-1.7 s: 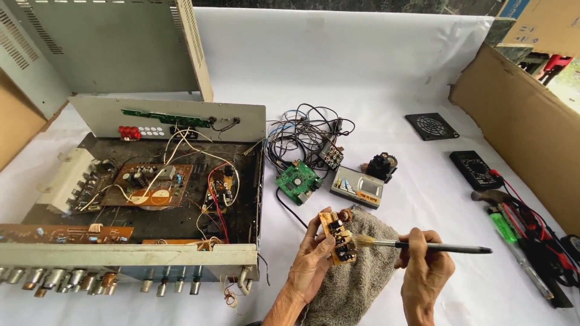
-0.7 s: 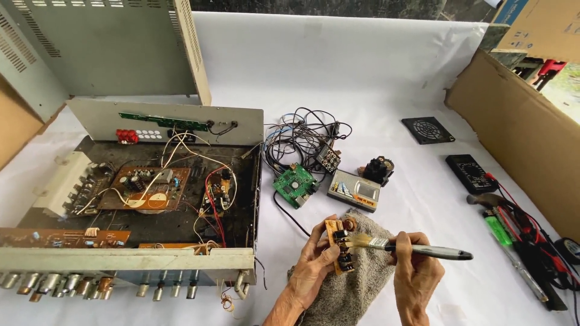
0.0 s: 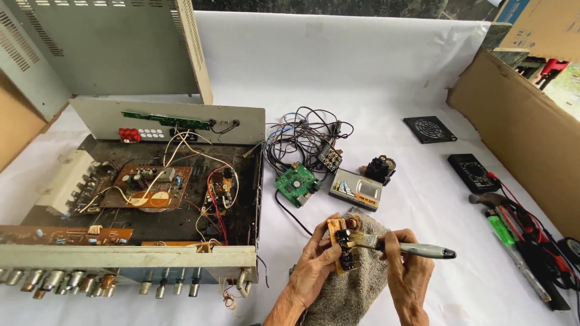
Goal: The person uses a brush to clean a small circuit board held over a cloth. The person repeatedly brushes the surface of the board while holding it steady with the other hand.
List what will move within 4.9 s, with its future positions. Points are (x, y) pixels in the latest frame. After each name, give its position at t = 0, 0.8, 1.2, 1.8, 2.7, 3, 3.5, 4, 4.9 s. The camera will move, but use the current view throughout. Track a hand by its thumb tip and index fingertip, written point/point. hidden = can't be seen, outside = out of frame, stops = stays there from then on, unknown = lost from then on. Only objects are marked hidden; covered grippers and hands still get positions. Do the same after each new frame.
small brown circuit board: (343, 245) (335, 237) (339, 238) (338, 238) (341, 241) (336, 237) (329, 233) stops
paintbrush with grey and black handle: (401, 247) (392, 246) (392, 246) (392, 246) (391, 243) (391, 247) (388, 248) (386, 248) (401, 245)
left hand: (339, 248)/(335, 216) (335, 245)/(325, 218) (340, 248)/(330, 220) (344, 248)/(323, 219) (349, 250)/(336, 219) (341, 245)/(327, 217) (331, 243)/(305, 222) (333, 243)/(319, 217) (323, 236)/(317, 218)
right hand: (390, 234)/(380, 244) (384, 236)/(375, 240) (378, 237)/(375, 237) (376, 236)/(377, 239) (380, 233)/(376, 237) (379, 234)/(379, 244) (378, 237)/(377, 241) (376, 237)/(372, 242) (397, 234)/(385, 243)

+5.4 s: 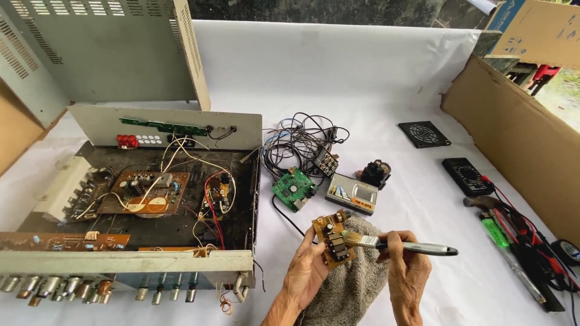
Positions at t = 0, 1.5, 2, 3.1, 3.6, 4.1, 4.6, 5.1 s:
small brown circuit board: (333, 240) (343, 252) (343, 247) (338, 246) (337, 246) (334, 240) (325, 237) (323, 234)
paintbrush with grey and black handle: (400, 245) (390, 249) (386, 243) (383, 244) (383, 244) (401, 243) (395, 253) (393, 250)
left hand: (320, 245)/(312, 227) (346, 257)/(335, 222) (341, 243)/(329, 220) (340, 247)/(327, 220) (342, 247)/(328, 222) (330, 235)/(319, 218) (326, 240)/(311, 217) (315, 237)/(307, 218)
right hand: (392, 234)/(379, 241) (381, 240)/(371, 241) (378, 235)/(369, 236) (378, 232)/(367, 239) (376, 232)/(366, 241) (400, 235)/(388, 237) (390, 240)/(374, 250) (389, 236)/(375, 246)

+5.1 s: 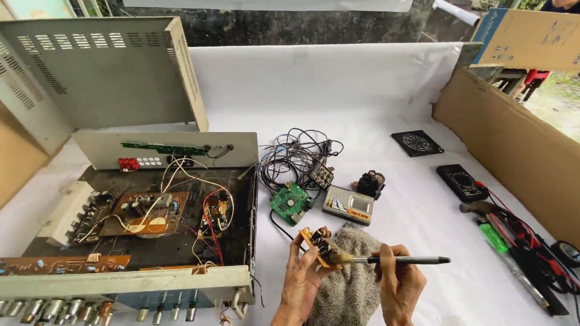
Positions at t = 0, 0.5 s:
left hand: (312, 250)/(305, 232) (297, 247)/(297, 230)

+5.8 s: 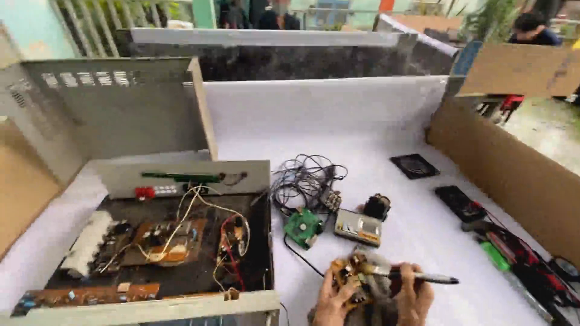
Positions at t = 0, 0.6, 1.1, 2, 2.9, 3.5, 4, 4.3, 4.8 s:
small brown circuit board: (352, 281) (353, 284) (358, 287) (362, 292) (357, 282) (353, 284) (346, 282) (341, 281) (346, 282)
paintbrush with grey and black handle: (408, 275) (402, 279) (398, 298) (414, 299) (413, 287) (424, 286) (419, 287) (424, 290) (414, 291)
left hand: (354, 289)/(338, 274) (365, 297)/(346, 266) (373, 300)/(353, 263) (373, 306)/(356, 266) (360, 295)/(345, 263) (351, 293)/(343, 266) (343, 290)/(334, 266) (342, 290)/(332, 266) (349, 293)/(336, 266)
right hand: (407, 270)/(393, 276) (407, 274)/(395, 277) (392, 288)/(384, 286) (402, 286)/(394, 286) (405, 278)/(397, 281) (416, 278)/(406, 278) (414, 279)/(400, 285) (416, 279)/(402, 287) (404, 280)/(397, 285)

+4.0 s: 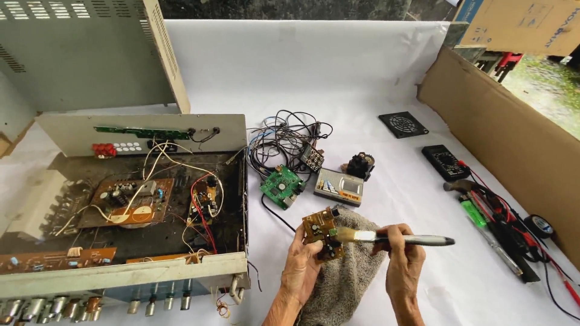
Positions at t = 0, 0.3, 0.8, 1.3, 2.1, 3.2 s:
small brown circuit board: (323, 235) (318, 233) (323, 235) (311, 230) (308, 230) (325, 234)
paintbrush with grey and black handle: (395, 238) (399, 241) (390, 242) (366, 256) (377, 244) (398, 241)
left hand: (319, 243)/(312, 219) (318, 242)/(310, 220) (325, 245)/(314, 220) (315, 237)/(306, 219) (310, 235)/(298, 223) (323, 244)/(312, 218)
right hand: (391, 231)/(377, 237) (393, 231)/(378, 239) (381, 231)/(374, 236) (359, 248)/(351, 253) (370, 234)/(361, 239) (392, 230)/(379, 238)

